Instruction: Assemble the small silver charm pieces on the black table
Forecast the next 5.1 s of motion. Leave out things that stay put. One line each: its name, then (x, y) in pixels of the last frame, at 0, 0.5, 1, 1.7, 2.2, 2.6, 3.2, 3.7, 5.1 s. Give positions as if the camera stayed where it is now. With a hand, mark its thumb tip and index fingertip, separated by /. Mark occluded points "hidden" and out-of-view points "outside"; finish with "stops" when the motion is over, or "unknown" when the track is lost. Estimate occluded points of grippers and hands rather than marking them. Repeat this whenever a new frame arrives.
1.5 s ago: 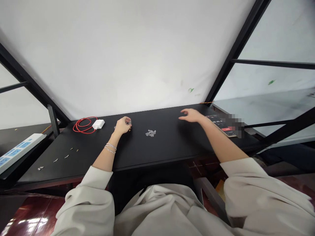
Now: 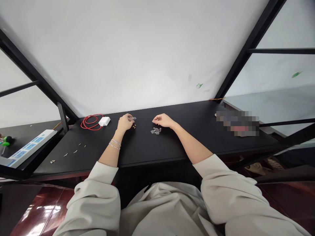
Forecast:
small silver charm piece: hidden hidden hidden (157, 129) (155, 121) (149, 120) (148, 121) (147, 119) (146, 117)
left hand: (133, 121)/(132, 118) (136, 121)/(134, 118) (136, 120)/(132, 117) (133, 126)/(135, 126) (140, 123)/(140, 123) (149, 125)/(147, 123) (149, 123)/(146, 123) (147, 120)/(146, 120) (149, 119)/(145, 116)
right hand: (153, 122)/(153, 123) (152, 122)/(153, 123) (154, 125)/(155, 125) (157, 132)/(158, 129) (152, 121)/(156, 124) (148, 120)/(148, 120) (149, 123)/(148, 121) (149, 125)/(148, 120) (147, 122)/(144, 117)

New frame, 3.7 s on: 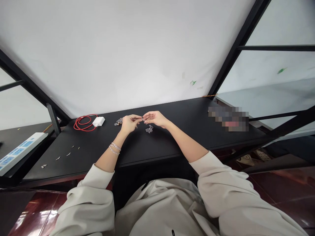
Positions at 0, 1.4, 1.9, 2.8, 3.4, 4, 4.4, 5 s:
right hand: (144, 124)/(143, 118) (142, 121)/(139, 115) (142, 119)/(139, 116) (142, 119)/(139, 116) (142, 115)/(142, 114) (142, 114)/(145, 117) (142, 116)/(144, 116) (143, 117)/(144, 116)

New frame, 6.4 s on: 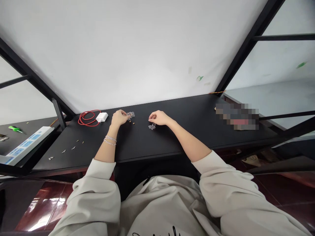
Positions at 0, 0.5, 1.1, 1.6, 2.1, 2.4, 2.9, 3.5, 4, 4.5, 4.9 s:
small silver charm piece: hidden hidden hidden (151, 122) (149, 118) stops
left hand: (130, 117)/(126, 116) (134, 120)/(134, 118) (139, 123)/(139, 122) (134, 123)/(134, 123) (137, 124)/(138, 123) (142, 122)/(143, 124) (144, 121)/(144, 122) (147, 120)/(145, 120) (147, 120)/(145, 118) (147, 120)/(146, 116) (149, 122)/(149, 116)
right hand: (150, 121)/(149, 121) (158, 126)/(152, 124) (150, 124)/(152, 123) (152, 124)/(152, 122) (150, 118)/(150, 120) (151, 117)/(148, 119) (149, 117)/(150, 116) (146, 117)/(147, 115) stops

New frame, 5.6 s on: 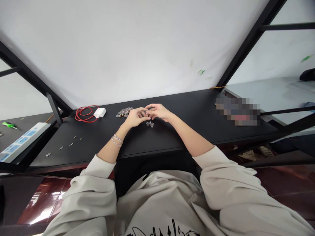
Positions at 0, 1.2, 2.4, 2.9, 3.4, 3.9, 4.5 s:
left hand: (151, 119)/(149, 113) (150, 119)/(148, 114) (147, 114)/(149, 108) (148, 114)/(149, 106) (147, 112)/(148, 109) (149, 112)/(146, 114) (149, 111)/(147, 115)

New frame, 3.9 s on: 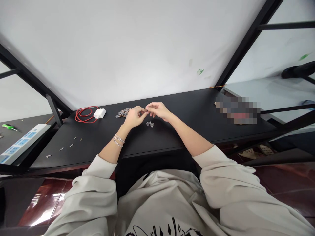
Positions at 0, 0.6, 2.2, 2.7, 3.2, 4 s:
small silver charm piece: (147, 110) (148, 109) (148, 113) (148, 112) (147, 113) (131, 110)
left hand: (149, 112)/(146, 114) (149, 111)/(146, 115) (149, 114)/(146, 115) (148, 113)/(146, 115) (147, 115)/(145, 113) (130, 112)/(130, 112)

